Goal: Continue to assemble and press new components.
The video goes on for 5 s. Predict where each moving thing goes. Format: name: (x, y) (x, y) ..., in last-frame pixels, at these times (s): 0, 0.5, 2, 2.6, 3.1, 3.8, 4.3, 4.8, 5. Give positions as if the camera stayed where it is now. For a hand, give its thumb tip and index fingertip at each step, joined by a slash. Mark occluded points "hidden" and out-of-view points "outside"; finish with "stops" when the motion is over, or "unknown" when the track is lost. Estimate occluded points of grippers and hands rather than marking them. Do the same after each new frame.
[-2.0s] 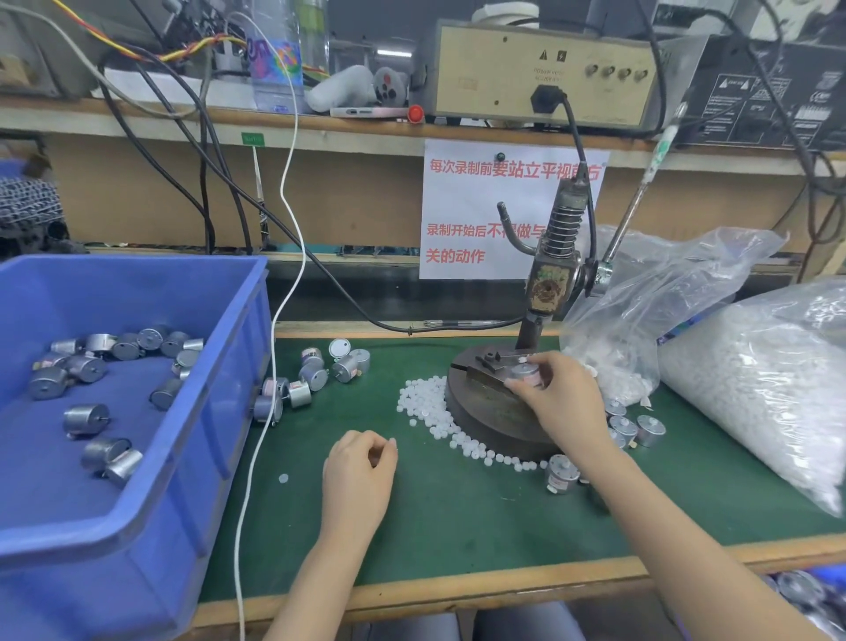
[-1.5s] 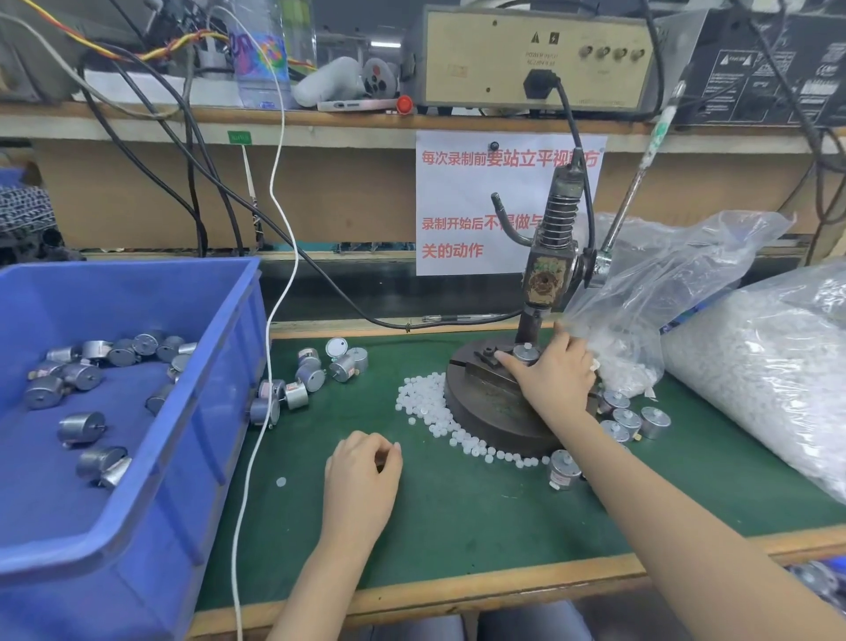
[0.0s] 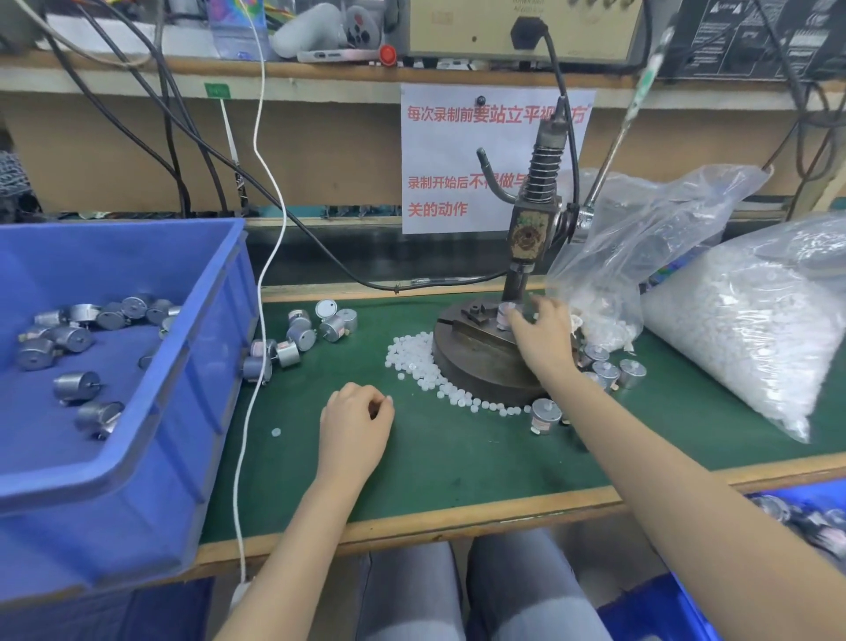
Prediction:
small silver motor: (508, 315) (502, 378) hidden (523, 418) stops
small silver motor: (287, 353) (287, 353) (287, 353) (283, 352) (288, 361) (389, 383) (374, 398) stops
left hand: (385, 393)/(383, 411) (386, 393)/(385, 411) (408, 391)/(405, 388) (340, 401)/(337, 401) (345, 402)/(340, 413) (354, 399)/(362, 397) (354, 402)/(362, 400) (346, 400)/(358, 402) (345, 400)/(358, 402)
right hand: (509, 307)/(527, 297) (486, 391)/(499, 368) (465, 412)/(451, 386) (293, 347)/(293, 342) (287, 365)/(302, 336) (382, 381)/(385, 361) (371, 390)/(368, 357) stops

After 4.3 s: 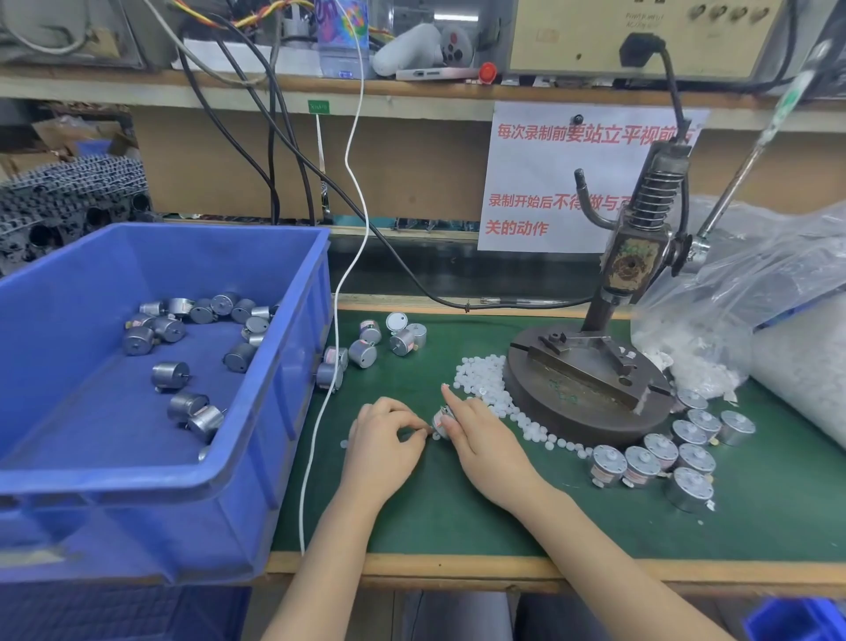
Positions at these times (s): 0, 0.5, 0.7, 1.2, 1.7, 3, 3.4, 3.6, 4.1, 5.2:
small silver motor: (444, 420) (447, 421) (447, 421) (435, 423) (447, 421) (605, 347) (597, 343) stops
metal press lever: (760, 145) (760, 145) (760, 145) (760, 145) (760, 145) (760, 145) (760, 145) (760, 145) (781, 146) (754, 158)
left hand: (422, 422)/(429, 421) (414, 418)/(425, 422) (413, 419)/(426, 422) (410, 414)/(419, 416) (409, 411)/(416, 411) (467, 399)/(474, 382) (468, 400)/(472, 388) (474, 397)/(467, 379) (475, 399)/(469, 394) (472, 414)/(469, 417)
right hand: (441, 412)/(438, 377) (445, 411)/(443, 376) (445, 410)/(441, 375) (428, 422)/(429, 376) (435, 419)/(438, 380) (591, 348)/(603, 335) (578, 346)/(636, 314) (619, 320)/(670, 295) (705, 214)/(706, 200) (581, 343)/(591, 325)

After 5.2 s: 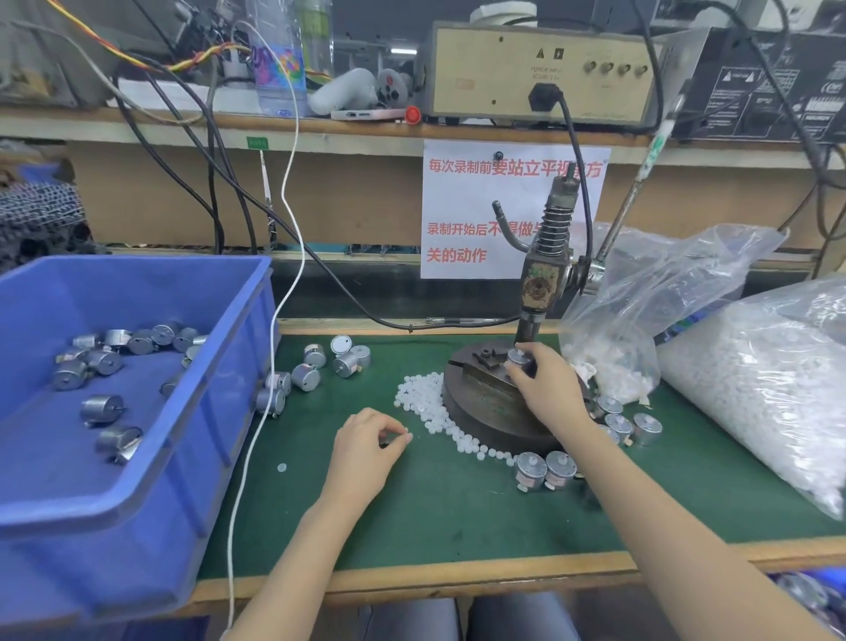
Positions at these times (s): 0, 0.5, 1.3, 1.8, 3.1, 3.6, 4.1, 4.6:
small silver motor: (520, 359) (495, 464) hidden hidden (500, 468) stops
small silver motor: (345, 365) (345, 365) (352, 372) (357, 376) (370, 447) (358, 444) (345, 450) (393, 432)
tiny white plastic gear: (408, 436) hidden hidden (368, 456) hidden hidden hidden (379, 437)
left hand: (409, 431)/(407, 433) (369, 444)/(367, 448) (370, 438)/(365, 439) (361, 429)/(359, 446) (339, 421)/(351, 436) (340, 427)/(344, 452) (326, 423)/(339, 439) (330, 427)/(345, 442)
right hand: (509, 358)/(519, 341) (486, 486)/(490, 460) (348, 379)/(330, 348) (362, 377)/(353, 357) (367, 436)/(362, 399) (353, 439)/(355, 399) (354, 442)/(349, 402) (392, 419)/(378, 404)

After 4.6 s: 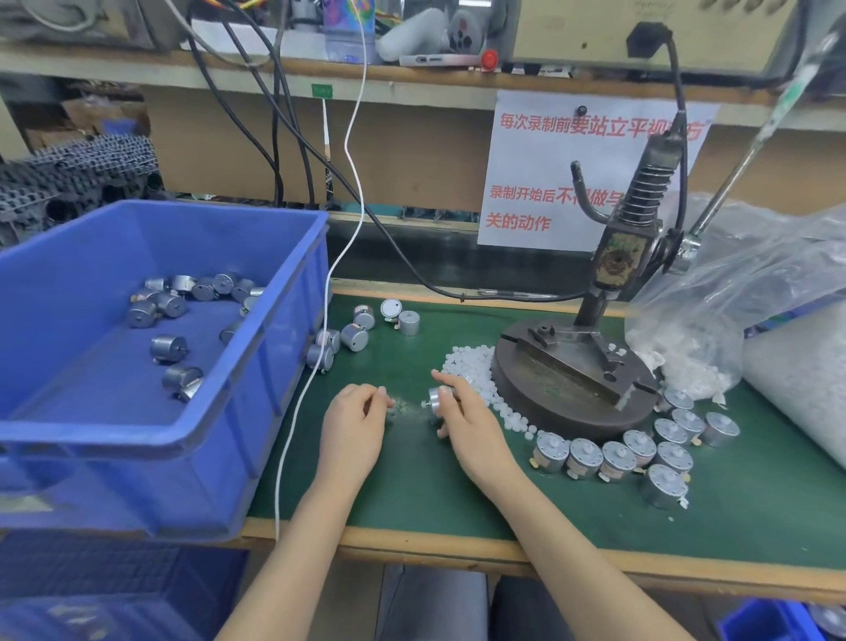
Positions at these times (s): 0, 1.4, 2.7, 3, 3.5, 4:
small silver motor: (440, 400) (581, 332) (583, 343) stops
metal press lever: (759, 143) (759, 143) (759, 143) (764, 136) (771, 201) (751, 148)
left hand: (377, 389)/(390, 405) (395, 398)/(392, 416) (402, 405)/(398, 413) (412, 408)/(410, 412) (482, 392)/(484, 366) (483, 391)/(487, 385)
right hand: (440, 388)/(426, 371) (547, 332)/(564, 325) (667, 286)/(692, 270) (713, 186)/(719, 179) (686, 221)/(704, 234) (628, 327)/(634, 298)

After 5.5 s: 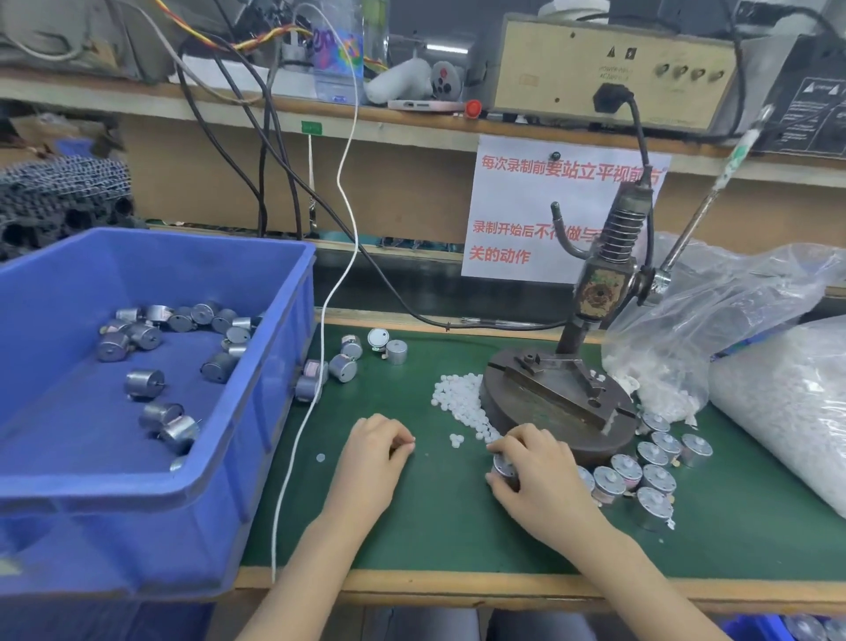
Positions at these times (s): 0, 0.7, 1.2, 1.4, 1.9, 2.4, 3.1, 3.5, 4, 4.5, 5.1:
small silver motor: (395, 352) (395, 348) (405, 383) (426, 407) (433, 415) (437, 415) (431, 421) (409, 434) hidden hidden hidden
left hand: (409, 435)/(411, 438) (411, 433)/(406, 442) (381, 422)/(387, 426) (379, 423)/(387, 426) (372, 426)/(384, 423) (372, 428)/(385, 425) (374, 427)/(387, 425) (374, 426)/(384, 425) (374, 427)/(383, 427) (361, 433)/(381, 427) (376, 439)/(399, 437)
right hand: (481, 462)/(479, 433) (381, 351)/(397, 335) (388, 385)/(406, 362) (403, 411)/(421, 390) (415, 417)/(444, 369) (420, 413)/(425, 392) (409, 420)/(419, 409) (402, 419)/(403, 391) (382, 423)/(384, 385) (378, 433)/(377, 393) (397, 421)/(380, 404)

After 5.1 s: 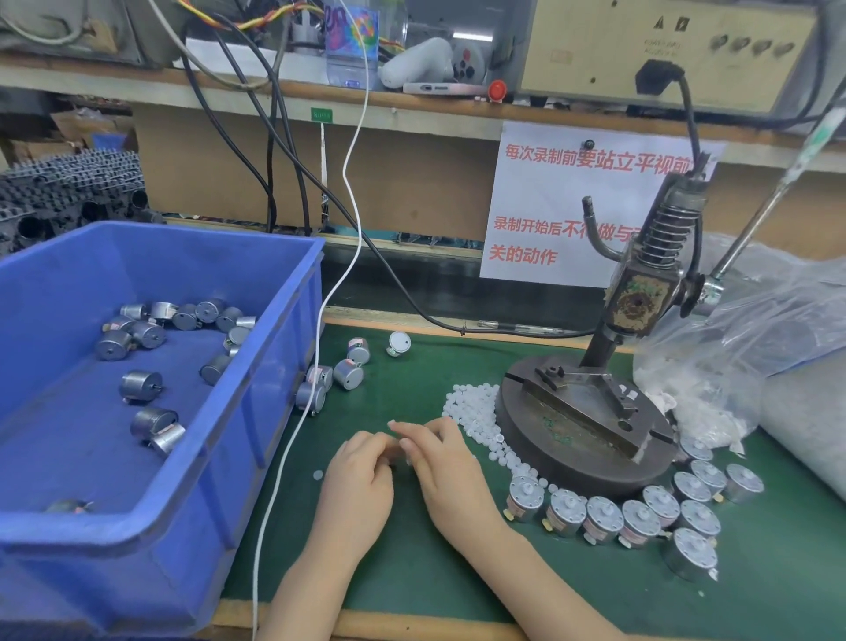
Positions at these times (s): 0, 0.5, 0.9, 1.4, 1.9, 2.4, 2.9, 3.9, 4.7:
small silver motor: hidden (445, 431) (436, 427) (585, 382) (599, 386) (600, 389) (600, 389) (613, 420) hidden
metal press lever: (775, 196) (775, 196) (775, 196) (775, 196) (775, 196) (791, 188) (830, 247) (788, 178) (788, 178)
left hand: (378, 456)/(403, 454) (395, 458)/(412, 441) (391, 456)/(408, 455) (392, 456)/(413, 461) (388, 456)/(410, 462) (388, 456)/(409, 461) (389, 455)/(407, 459) (389, 458)/(409, 462) (470, 463)/(474, 444)
right hand: (401, 438)/(384, 418) (426, 444)/(425, 405) (416, 439)/(433, 413) (557, 383)/(577, 366) (572, 384)/(621, 353) (729, 250)/(728, 229) (719, 272)/(748, 274) (580, 414)/(603, 400) (572, 537)/(603, 487)

